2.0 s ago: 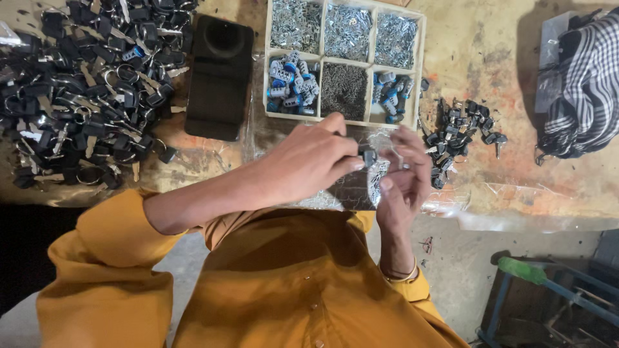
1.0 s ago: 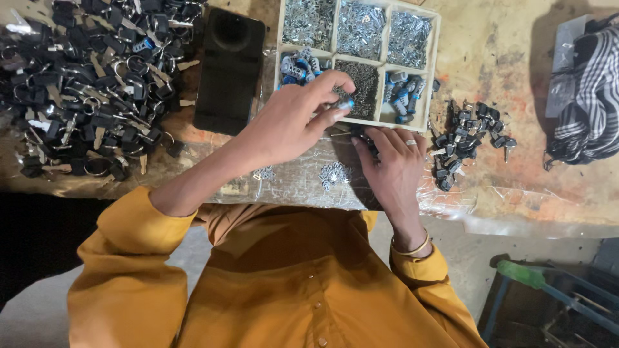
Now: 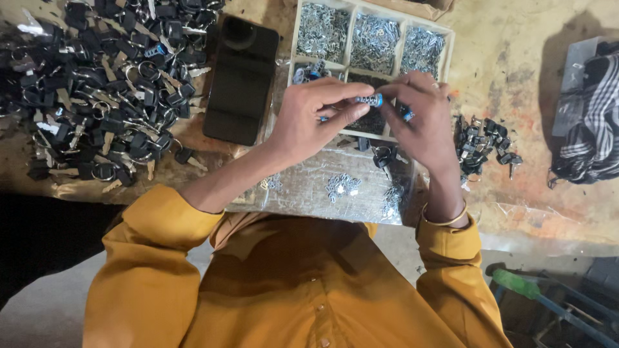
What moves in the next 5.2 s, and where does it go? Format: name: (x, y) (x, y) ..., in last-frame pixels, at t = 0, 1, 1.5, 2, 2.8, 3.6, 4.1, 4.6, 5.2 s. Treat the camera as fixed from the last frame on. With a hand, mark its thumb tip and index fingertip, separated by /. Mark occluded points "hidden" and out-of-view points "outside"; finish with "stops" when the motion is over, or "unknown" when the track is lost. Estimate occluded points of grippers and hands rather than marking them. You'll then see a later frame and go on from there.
silver lock cylinder with blue end: (369, 100) (360, 105) (365, 102) (363, 105) (360, 108) stops
left hand: (363, 110)/(371, 90) (362, 116)/(361, 97) (359, 115)/(361, 98) (361, 117)/(361, 98) (359, 119)/(358, 101) stops
right hand: (382, 106)/(381, 92) (373, 105)/(372, 96) (373, 113)/(373, 100) (376, 107)/(378, 97) (367, 110)/(368, 100) (369, 109)/(376, 101) (367, 109)/(370, 103) (366, 114)/(364, 103) (371, 113)/(368, 103)

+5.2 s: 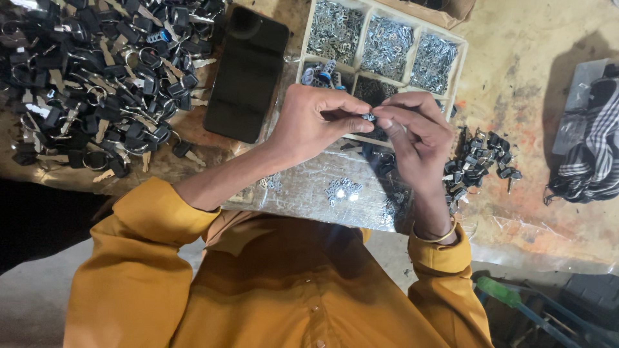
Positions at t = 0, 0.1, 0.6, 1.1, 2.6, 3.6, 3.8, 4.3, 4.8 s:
right hand: (381, 120)/(379, 110) (380, 119)/(378, 109) (374, 123)/(376, 110) (386, 115)/(387, 103) (392, 115)/(385, 107) (378, 119)/(374, 107) (380, 116)/(378, 103) (380, 118)/(378, 105) (403, 111)/(392, 90)

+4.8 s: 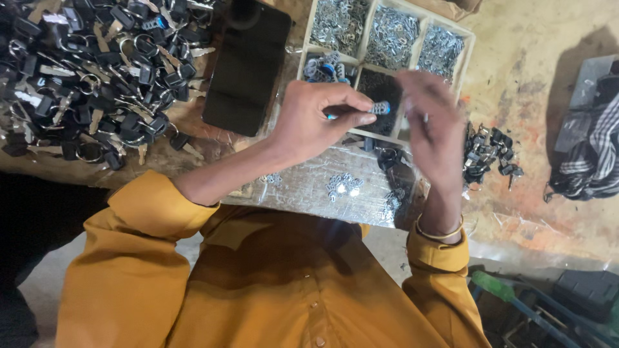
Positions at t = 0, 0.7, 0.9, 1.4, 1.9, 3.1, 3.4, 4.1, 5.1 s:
silver lock cylinder with blue end: (378, 108) (366, 137) (321, 163) (272, 198) (313, 210) (310, 211) (316, 211) (317, 213) (327, 221)
left hand: (371, 115)/(373, 109) (355, 143)/(354, 133) (306, 174)/(301, 160) (265, 208)/(259, 194) (304, 219)/(306, 206) (299, 218)/(302, 206) (304, 218)/(309, 210) (303, 222)/(307, 212) (317, 231)/(319, 221)
right hand: (408, 106)/(398, 83) (369, 173)/(377, 170) (335, 190)/(351, 191) (291, 213)/(304, 187) (329, 217)/(333, 213) (328, 224)/(331, 224) (330, 220)/(333, 215) (330, 226)/(337, 211) (341, 234)/(338, 224)

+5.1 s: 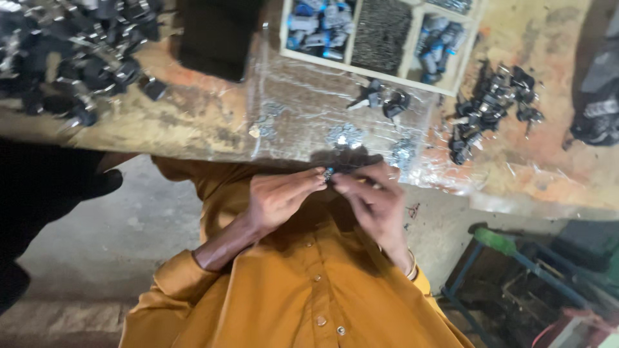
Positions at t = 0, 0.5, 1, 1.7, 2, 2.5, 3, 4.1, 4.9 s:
silver lock cylinder with blue end: (328, 175) (326, 169) (325, 169) (332, 173) (322, 170) (318, 166) (318, 166) (270, 157) (305, 161)
left hand: (318, 186)/(319, 176) (310, 176)/(316, 168) (311, 176)/(317, 168) (322, 187)/(324, 176) (309, 179)/(312, 169) (306, 176)/(310, 165) (308, 176)/(309, 163) (260, 168)/(259, 159) (298, 174)/(297, 162)
right hand: (343, 189)/(340, 179) (368, 179)/(401, 155) (366, 190)/(371, 186) (335, 187)/(343, 182) (358, 187)/(370, 171) (360, 167)/(375, 148) (338, 185)/(339, 178) (297, 181)/(304, 165) (309, 173)/(318, 160)

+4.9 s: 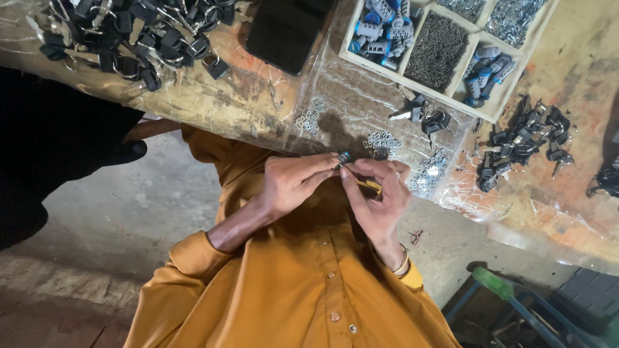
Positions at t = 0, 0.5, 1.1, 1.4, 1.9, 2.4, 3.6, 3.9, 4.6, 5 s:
silver lock cylinder with blue end: (342, 159) (341, 187) (347, 176) (353, 175) (357, 175) (360, 175) (407, 176) hidden hidden hidden
bunch of black-headed keys on a ring: (426, 115) (426, 115) (463, 148) (433, 183) (388, 175) (374, 173) (450, 187) (480, 145) (499, 140) hidden
silver lock cylinder with blue end: hidden hidden hidden hidden hidden hidden hidden hidden (490, 66) (455, 47)
left hand: (332, 171)/(335, 159) (342, 191)/(347, 178) (351, 185)/(351, 165) (354, 182)/(353, 166) (356, 182)/(358, 168) (362, 180)/(360, 168) (430, 191)/(442, 182) (477, 93)/(496, 80) (472, 64)/(495, 59) (453, 65)/(466, 41)
right hand: (344, 171)/(357, 160) (345, 187)/(358, 179) (472, 144)/(483, 148) (439, 180)/(445, 173) (392, 169)/(396, 162) (371, 175)/(377, 166) (443, 190)/(459, 178) (469, 143)/(483, 134) (481, 124)/(495, 120) (440, 70)/(452, 58)

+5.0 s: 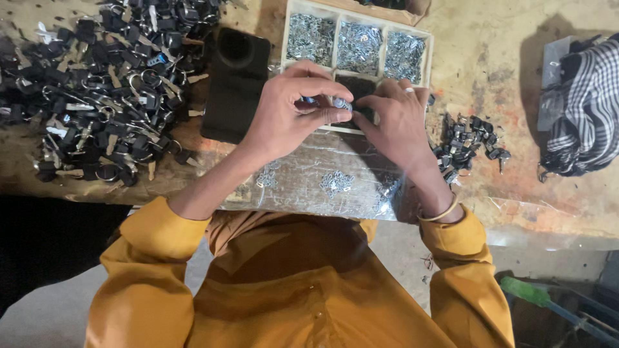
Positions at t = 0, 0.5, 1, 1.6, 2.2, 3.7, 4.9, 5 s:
right hand: (356, 116)/(360, 106) (366, 114)/(371, 103) (363, 105)/(358, 99) (357, 107)/(358, 98) (360, 109)/(355, 98) (361, 112)/(364, 101) (361, 99)/(359, 91) (366, 102)/(360, 93)

